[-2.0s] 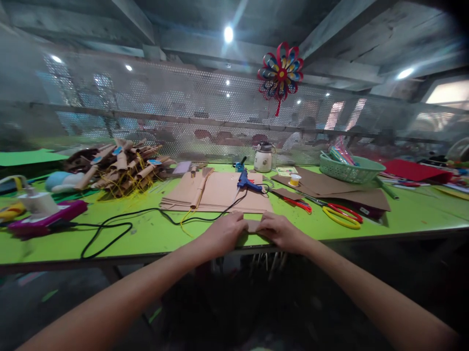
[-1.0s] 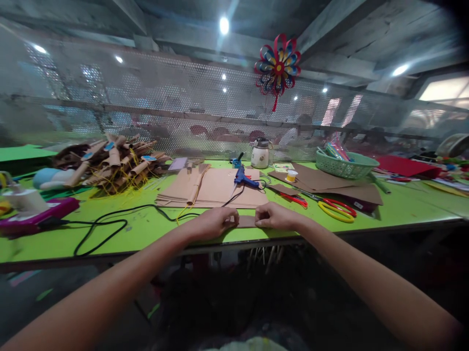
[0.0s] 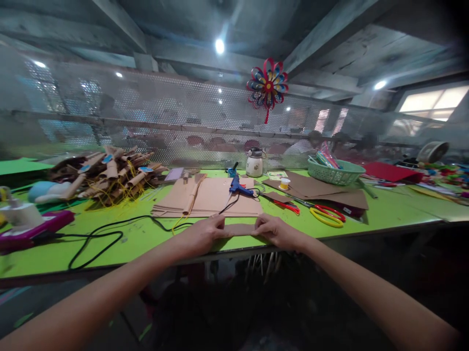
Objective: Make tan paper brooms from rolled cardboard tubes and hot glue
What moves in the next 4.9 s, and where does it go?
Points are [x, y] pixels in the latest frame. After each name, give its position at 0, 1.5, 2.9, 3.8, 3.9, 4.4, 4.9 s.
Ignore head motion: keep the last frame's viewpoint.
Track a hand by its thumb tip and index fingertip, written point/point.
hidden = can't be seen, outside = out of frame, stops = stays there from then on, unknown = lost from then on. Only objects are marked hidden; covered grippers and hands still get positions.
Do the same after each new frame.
small brown cardboard piece: [240, 230] [239, 241] stops
left hand: [220, 235]/[234, 238] [230, 233]/[233, 237] [226, 238]/[226, 241] [222, 240]/[227, 245] stops
right hand: [258, 233]/[251, 237] [249, 233]/[245, 236] [248, 237]/[250, 241] [256, 240]/[250, 244] stops

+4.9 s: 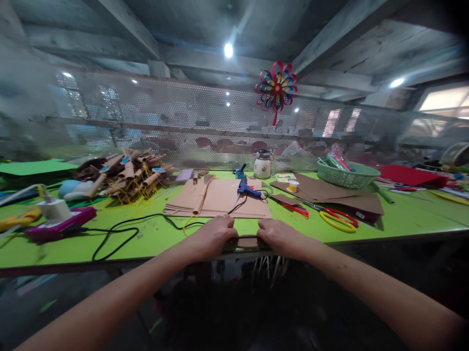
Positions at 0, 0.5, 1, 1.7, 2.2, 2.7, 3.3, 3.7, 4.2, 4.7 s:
small brown cardboard piece: [248, 242] [246, 242] [251, 241] [251, 239] [251, 239] [251, 240] [250, 239] [250, 234] [245, 235] [244, 231]
left hand: [228, 240]/[235, 244] [228, 237]/[234, 241] [248, 232]/[242, 233] [243, 228]/[242, 233] [245, 232]/[247, 233] [243, 231]/[245, 236] [246, 231]/[248, 232] [249, 225]/[240, 236] [248, 224]/[240, 235] [243, 225]/[243, 233]
right hand: [264, 240]/[263, 241] [268, 238]/[263, 241] [269, 239]/[262, 242] [266, 237]/[262, 241] [264, 234]/[258, 240] [261, 237]/[256, 237] [259, 233]/[256, 238] [259, 231]/[253, 234] [252, 229]/[250, 233] [250, 230]/[251, 233]

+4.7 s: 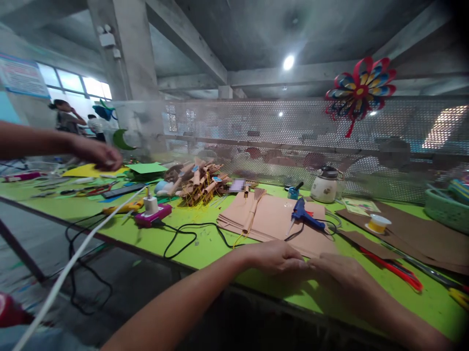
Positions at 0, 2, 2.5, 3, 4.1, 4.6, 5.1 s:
small brown cardboard piece: [306, 275] [309, 254] [310, 252] hidden [300, 252] [309, 265] [310, 272]
left hand: [308, 270]/[305, 278] [313, 230]/[304, 237] [302, 229]/[308, 228] unknown
right hand: [314, 276]/[315, 281] [329, 241]/[327, 235] unknown

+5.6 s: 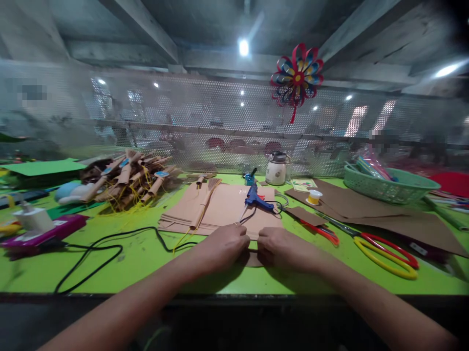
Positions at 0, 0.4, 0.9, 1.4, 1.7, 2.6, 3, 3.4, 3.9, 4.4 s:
small brown cardboard piece: [253, 256] [249, 256] [251, 256] [240, 236] [247, 234] [249, 244] [249, 244] [253, 240] [251, 238] [252, 232]
left hand: [248, 251]/[242, 254] [237, 249]/[237, 254] [230, 251]/[236, 257] [253, 224]/[241, 237] [252, 227]/[243, 237] [255, 236]/[247, 244] [256, 237]/[245, 246] [254, 237]/[239, 245] [249, 235]/[240, 240] [247, 231]/[239, 236]
right hand: [262, 255]/[267, 258] [255, 257]/[260, 255] [266, 256]/[266, 259] [256, 228]/[254, 230] [256, 228]/[252, 229] [254, 234]/[259, 243] [258, 234]/[265, 244] [260, 231]/[267, 243] [260, 234]/[266, 245] [262, 230]/[266, 242]

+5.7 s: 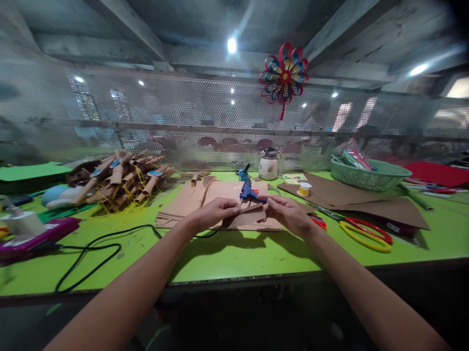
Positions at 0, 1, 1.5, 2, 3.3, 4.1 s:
small brown cardboard piece: [249, 217] [254, 209] [254, 213] [256, 212] [251, 207] [256, 244]
left hand: [245, 212]/[239, 221] [259, 218]/[258, 223] [257, 221]/[258, 227] [257, 222]/[258, 226] [259, 217]/[259, 216] [251, 226]/[251, 228]
right hand: [267, 206]/[255, 200] [258, 212]/[257, 216] [260, 215]/[258, 212] [260, 219]/[258, 214] [254, 217]/[257, 218] [253, 235]/[249, 240]

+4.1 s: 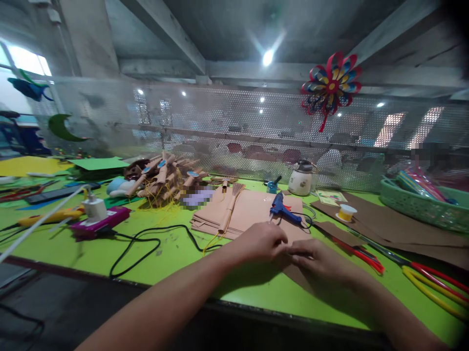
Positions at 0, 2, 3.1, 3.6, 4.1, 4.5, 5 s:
small brown cardboard piece: [295, 270] [285, 276] [279, 271] [276, 270] [277, 268] [287, 273] [285, 273]
left hand: [289, 247]/[288, 249] [281, 274]/[281, 271] [196, 208]/[190, 195] [199, 205]/[192, 195] [241, 207]/[241, 210] [285, 268]/[282, 265] [281, 267]/[277, 264]

